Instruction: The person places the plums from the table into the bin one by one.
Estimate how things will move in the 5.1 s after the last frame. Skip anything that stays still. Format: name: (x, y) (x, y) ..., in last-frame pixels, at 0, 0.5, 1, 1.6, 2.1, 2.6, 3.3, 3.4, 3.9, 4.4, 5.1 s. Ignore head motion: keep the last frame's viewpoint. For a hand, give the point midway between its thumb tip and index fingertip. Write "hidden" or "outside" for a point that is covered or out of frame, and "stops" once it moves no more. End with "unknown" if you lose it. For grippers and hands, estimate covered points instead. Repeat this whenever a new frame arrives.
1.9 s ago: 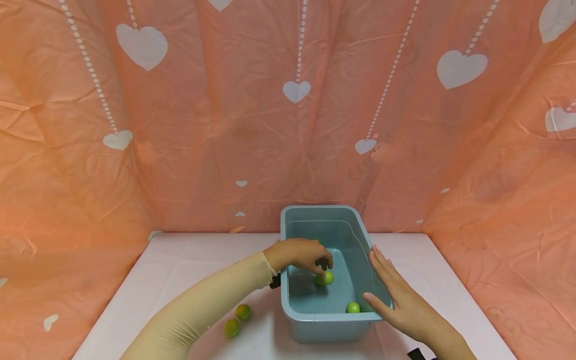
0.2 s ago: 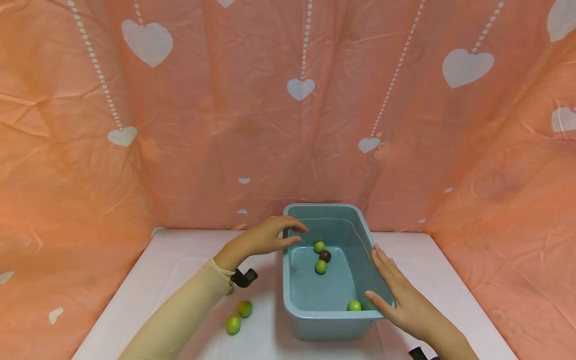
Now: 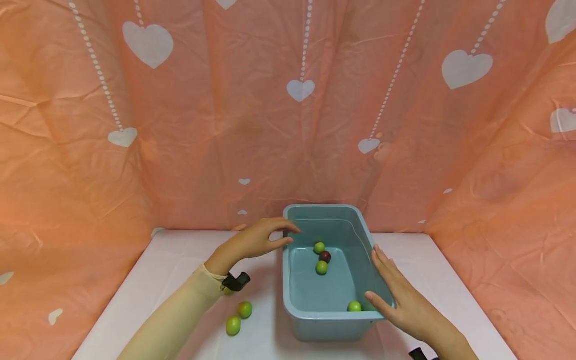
green plum: (228, 291) (228, 291) (228, 291) (228, 291) (228, 291) (229, 287) (232, 280) (233, 278) (236, 269) (241, 261) (254, 246)
left hand: (293, 239) (271, 241) (251, 253) (232, 268) (228, 282) (227, 285) (230, 281) (230, 279) (233, 270) (237, 263) (249, 248)

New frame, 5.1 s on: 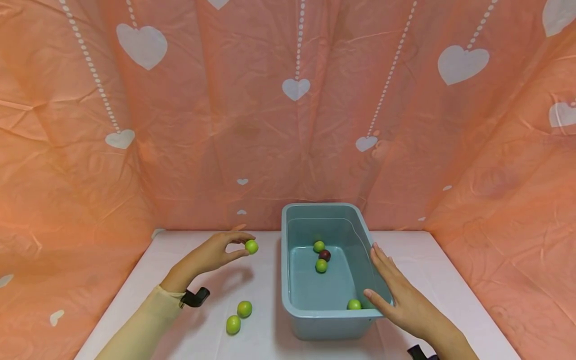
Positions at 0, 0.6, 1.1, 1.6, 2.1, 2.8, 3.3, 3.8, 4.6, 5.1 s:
green plum: (251, 246) (266, 238) (285, 235) (301, 236) (310, 242) (322, 249) (327, 252) (326, 260) (322, 276) (322, 276)
left hand: (247, 248) (263, 240) (283, 237) (299, 239) (309, 244) (321, 251) (327, 255) (325, 263) (323, 265) (330, 255)

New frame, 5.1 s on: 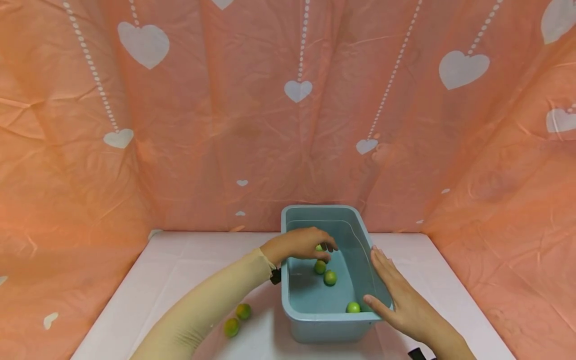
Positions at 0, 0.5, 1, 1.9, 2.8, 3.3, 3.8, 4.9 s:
green plum: (243, 312) (243, 312) (243, 312) (243, 312) (243, 312) (243, 312) (244, 312) (246, 283)
left hand: (330, 257) (317, 247) (298, 241) (257, 255) (244, 289) (244, 304) (242, 314) (245, 285)

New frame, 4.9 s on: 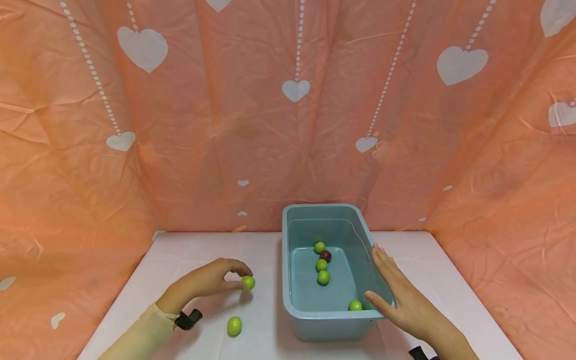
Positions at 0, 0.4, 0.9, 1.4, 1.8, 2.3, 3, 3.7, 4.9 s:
green plum: (248, 282) (250, 269) (256, 252) (272, 241) (288, 237) (304, 239) (321, 251) (328, 254) (328, 269)
left hand: (246, 285) (248, 270) (253, 255) (270, 243) (286, 239) (301, 241) (319, 253) (328, 257) (326, 270)

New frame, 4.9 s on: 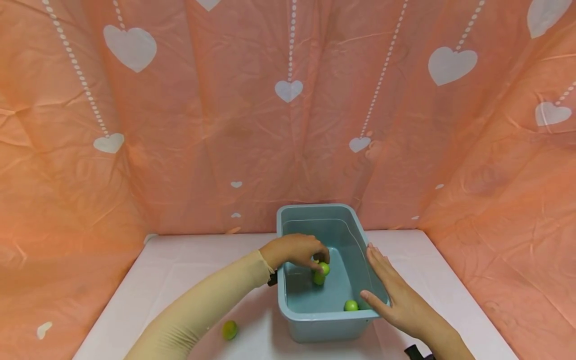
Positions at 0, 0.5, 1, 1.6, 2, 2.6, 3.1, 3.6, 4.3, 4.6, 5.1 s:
left hand: (321, 271) (325, 265) (325, 256) (305, 247) (289, 243) (264, 251) (249, 274) (237, 291) (230, 315) (229, 321) (227, 333)

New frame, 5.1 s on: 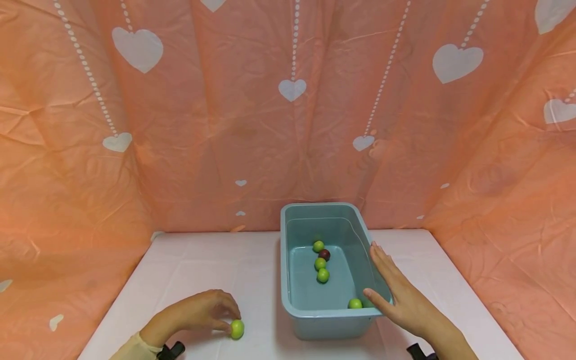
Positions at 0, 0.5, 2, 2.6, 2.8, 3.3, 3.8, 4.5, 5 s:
green plum: (236, 329) (238, 319) (259, 248) (282, 236) (292, 239) (308, 245) (315, 255) (324, 264) (326, 270)
left hand: (231, 329) (235, 318) (253, 249) (276, 238) (286, 240) (303, 247) (312, 256) (322, 265) (323, 270)

